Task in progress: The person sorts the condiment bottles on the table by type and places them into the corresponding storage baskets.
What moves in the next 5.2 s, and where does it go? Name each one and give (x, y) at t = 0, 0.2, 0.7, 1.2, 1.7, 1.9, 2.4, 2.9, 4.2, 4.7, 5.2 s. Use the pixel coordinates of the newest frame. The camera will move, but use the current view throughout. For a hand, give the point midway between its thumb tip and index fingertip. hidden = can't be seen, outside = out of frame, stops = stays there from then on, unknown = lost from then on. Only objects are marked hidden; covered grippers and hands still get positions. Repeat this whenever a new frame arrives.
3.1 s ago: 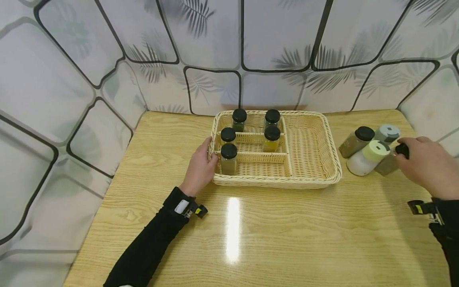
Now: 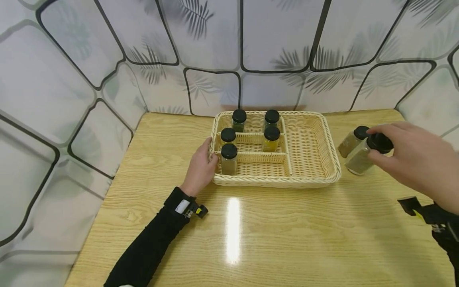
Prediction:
black-lidded jar of gray-brown spice: (366, 155) (355, 152) (317, 150) (293, 153) (277, 156) (271, 158) (261, 160) (255, 163) stops
right hand: (368, 142) (355, 142) (317, 141) (291, 144) (274, 149) (268, 150) (257, 155) (251, 157) (250, 155) (259, 150) (283, 140)

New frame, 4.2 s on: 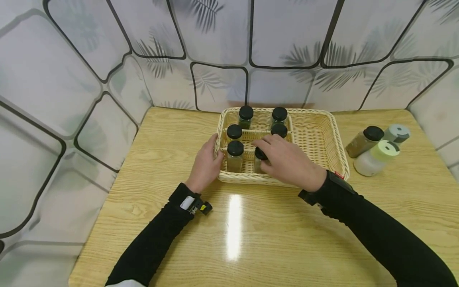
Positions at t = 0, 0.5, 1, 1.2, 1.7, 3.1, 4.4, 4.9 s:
right hand: (257, 153) (265, 148) (291, 139) (303, 135) (331, 131) (365, 131) (362, 132) (364, 126)

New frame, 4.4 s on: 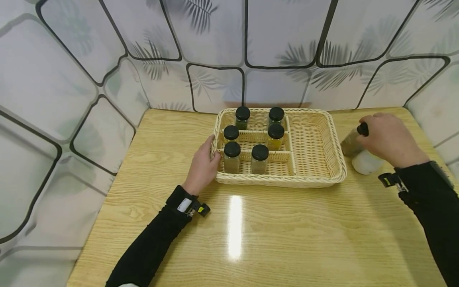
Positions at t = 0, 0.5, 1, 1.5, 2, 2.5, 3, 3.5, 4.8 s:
black-lidded jar of brown spice: (354, 140) (355, 134) (355, 132) (355, 131) (342, 136) (319, 142) (300, 146) (289, 150) (282, 160)
right hand: (359, 131) (361, 125) (361, 120) (361, 120) (346, 123) (321, 131) (301, 139) (289, 144) (281, 155)

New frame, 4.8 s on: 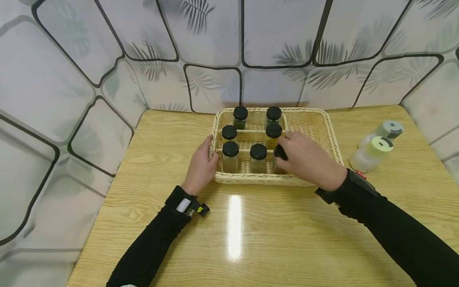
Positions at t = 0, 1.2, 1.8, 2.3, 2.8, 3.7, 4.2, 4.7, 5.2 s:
right hand: (279, 154) (278, 150) (293, 143) (316, 138) (339, 135) (365, 142) (368, 143) (371, 144) (372, 144)

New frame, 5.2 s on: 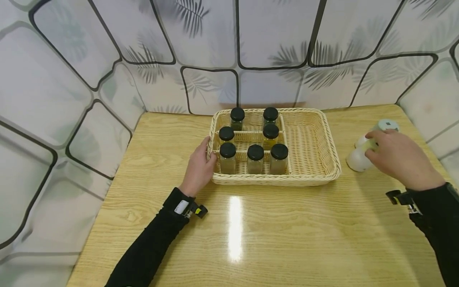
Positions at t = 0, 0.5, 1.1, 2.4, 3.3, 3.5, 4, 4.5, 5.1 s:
white shaker with light green lid: (361, 156) (361, 152) (358, 141) (320, 123) (303, 125) stops
right hand: (367, 144) (368, 140) (365, 127) (322, 110) (302, 112) stops

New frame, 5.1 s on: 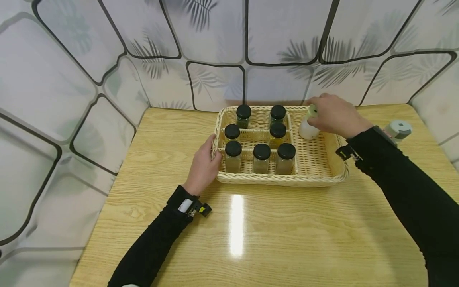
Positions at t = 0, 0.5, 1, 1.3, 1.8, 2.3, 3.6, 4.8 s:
white shaker with gray-blue lid: (397, 131) (397, 131) (397, 131) (397, 131) (397, 131) (397, 131) (381, 142) (378, 144)
right hand: (307, 111) (317, 114) (337, 114) (352, 116) (371, 124) (378, 127) (390, 126) (385, 129)

